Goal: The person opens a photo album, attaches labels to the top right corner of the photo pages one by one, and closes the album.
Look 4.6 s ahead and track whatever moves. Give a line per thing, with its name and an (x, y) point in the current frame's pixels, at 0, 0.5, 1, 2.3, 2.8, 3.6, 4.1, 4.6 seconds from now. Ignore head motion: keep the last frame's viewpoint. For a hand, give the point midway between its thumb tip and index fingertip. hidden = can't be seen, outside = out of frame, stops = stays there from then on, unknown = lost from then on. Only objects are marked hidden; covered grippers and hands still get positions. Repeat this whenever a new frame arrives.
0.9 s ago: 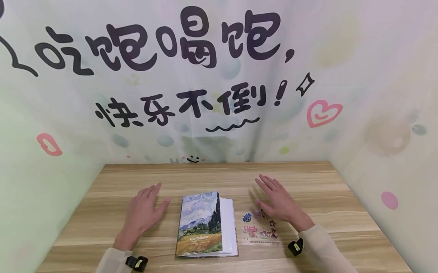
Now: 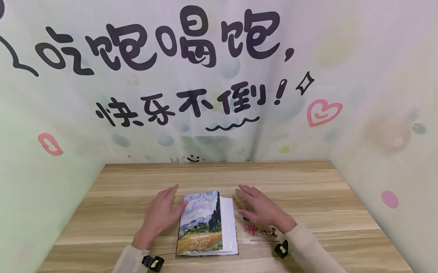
left hand: (182, 193) (194, 198) (207, 202) (225, 210) (217, 205) (202, 200) (191, 196) (180, 193)
right hand: (237, 200) (228, 210) (226, 214) stops

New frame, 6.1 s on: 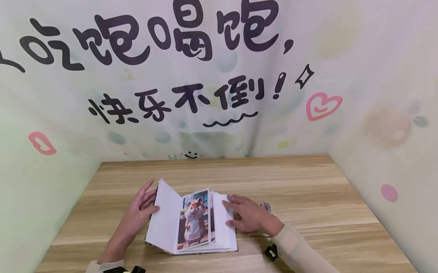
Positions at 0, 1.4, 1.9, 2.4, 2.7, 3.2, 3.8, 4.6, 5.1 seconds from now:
photo album with painted landscape cover: (192, 221) (184, 223) stops
left hand: (157, 191) (138, 199) (137, 203) stops

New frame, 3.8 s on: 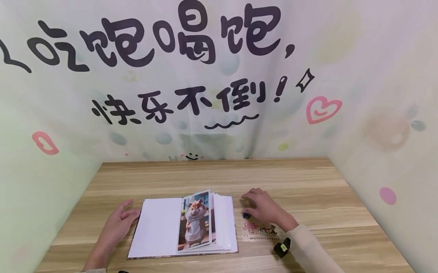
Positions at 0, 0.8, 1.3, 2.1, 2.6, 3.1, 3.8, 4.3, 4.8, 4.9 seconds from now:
clear sticker sheet: (259, 224) (259, 224) (260, 222) (259, 222) (260, 221) (260, 220) (256, 218) (250, 216) (241, 218) (240, 219)
small blue sticker: (246, 215) (246, 215) (247, 213) (245, 212) (247, 214) (247, 211) (245, 209) (239, 208) (233, 210) (232, 210)
left hand: (136, 205) (137, 205) (137, 206) (149, 202) (166, 200) (180, 200) (206, 200) (221, 205) (227, 208) (226, 207)

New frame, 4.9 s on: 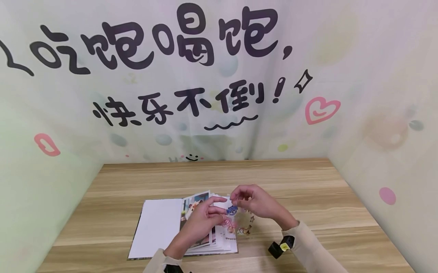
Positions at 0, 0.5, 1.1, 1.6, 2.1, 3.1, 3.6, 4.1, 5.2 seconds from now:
clear sticker sheet: (239, 219) (236, 226) (235, 228) (235, 229) (237, 230) (233, 229) (235, 231) (239, 231) (247, 232)
small blue sticker: (231, 210) (231, 211) (231, 211) (231, 213) (229, 213) (231, 211) (233, 210) (237, 204) (239, 201)
left hand: (226, 208) (225, 207) (224, 208) (224, 208) (223, 208) (224, 211) (224, 212) (225, 216) (232, 217)
right hand: (232, 202) (231, 206) (227, 214) (227, 216) (227, 214) (232, 212) (236, 210) (240, 205) (241, 202)

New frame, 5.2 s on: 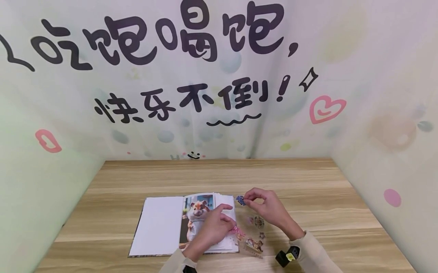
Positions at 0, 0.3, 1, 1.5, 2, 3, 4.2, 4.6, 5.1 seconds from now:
clear sticker sheet: (249, 231) (252, 230) (257, 230) stops
small blue sticker: (241, 200) (241, 198) (244, 197) (245, 195) (243, 194) (238, 194) (213, 195) (209, 197) (208, 198)
left hand: (233, 216) (238, 216) (243, 215) (245, 210) (229, 203) (205, 215) (210, 218) stops
right hand: (243, 201) (243, 197) (247, 198) (248, 195) (247, 194) (241, 194) (216, 194) (212, 194) (210, 197)

